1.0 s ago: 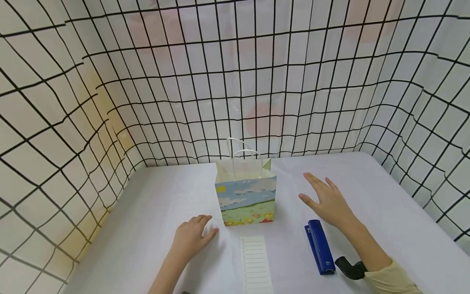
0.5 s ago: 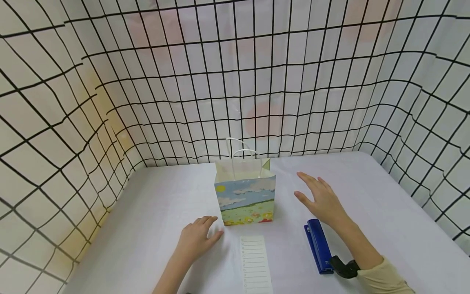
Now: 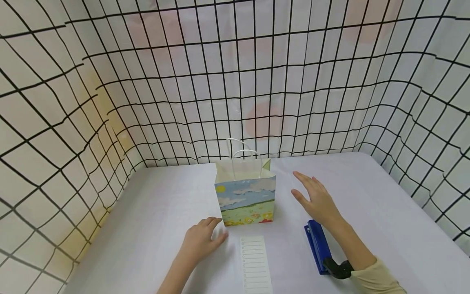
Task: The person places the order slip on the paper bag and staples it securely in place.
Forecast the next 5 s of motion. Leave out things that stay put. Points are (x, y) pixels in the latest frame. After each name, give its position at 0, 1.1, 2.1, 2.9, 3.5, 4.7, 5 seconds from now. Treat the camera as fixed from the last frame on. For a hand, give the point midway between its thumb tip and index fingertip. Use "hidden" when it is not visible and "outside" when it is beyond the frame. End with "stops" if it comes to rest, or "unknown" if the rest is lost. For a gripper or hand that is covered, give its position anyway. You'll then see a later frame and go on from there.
left hand: (228, 226) (241, 230) (250, 235) (250, 237) (248, 237) stops
right hand: (295, 182) (285, 177) (276, 174) (272, 171) stops

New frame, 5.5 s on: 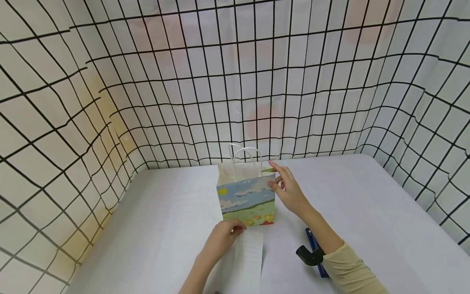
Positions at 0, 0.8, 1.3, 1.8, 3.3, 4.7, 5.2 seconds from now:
white lined order slip: (248, 261) (247, 237) (248, 229) (247, 220) (245, 198) stops
left hand: (248, 229) (245, 215) (244, 210) (244, 204) (239, 184) (232, 177) (232, 182)
right hand: (271, 172) (267, 176) (267, 176) (266, 176) (262, 176) stops

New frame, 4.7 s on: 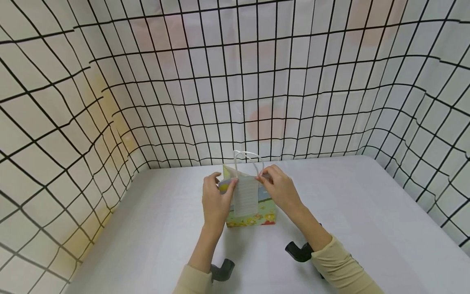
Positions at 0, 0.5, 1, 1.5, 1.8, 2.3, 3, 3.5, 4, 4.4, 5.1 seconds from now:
left hand: (233, 177) (233, 182) (234, 182) (238, 183) (238, 183) (238, 184) (240, 179) (243, 181) stops

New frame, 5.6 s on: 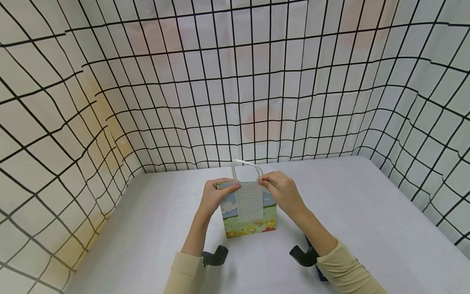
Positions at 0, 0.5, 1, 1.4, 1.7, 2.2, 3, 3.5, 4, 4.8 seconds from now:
right hand: (262, 184) (262, 184) (263, 182) (270, 180) (279, 180) (290, 189) (305, 211) (314, 228) (323, 240) (325, 259)

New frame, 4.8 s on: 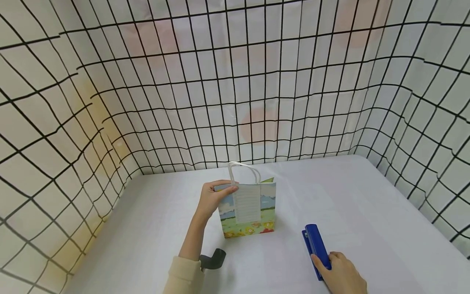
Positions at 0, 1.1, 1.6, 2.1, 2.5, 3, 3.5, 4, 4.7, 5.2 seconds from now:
blue stapler: (317, 251) (318, 241) (315, 235) (311, 233) (302, 228) (300, 222) (302, 209) (302, 195) (293, 180) (287, 166)
right hand: (322, 258) (326, 249) (323, 234) (320, 223) (319, 223) (316, 213) (315, 200) (310, 186) (299, 174) (295, 159)

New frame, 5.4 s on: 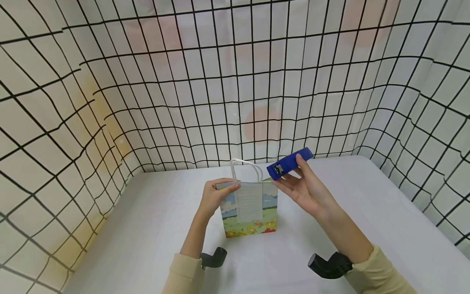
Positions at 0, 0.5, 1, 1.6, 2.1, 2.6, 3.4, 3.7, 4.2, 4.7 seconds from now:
blue stapler: (289, 164) (285, 157) (280, 152) (268, 150) (259, 154) (253, 159) (250, 163) (250, 164) (247, 167) (247, 167)
right hand: (295, 157) (285, 153) (275, 151) (267, 152) (257, 160) (253, 164) (250, 169) (251, 169) (249, 173) (249, 174)

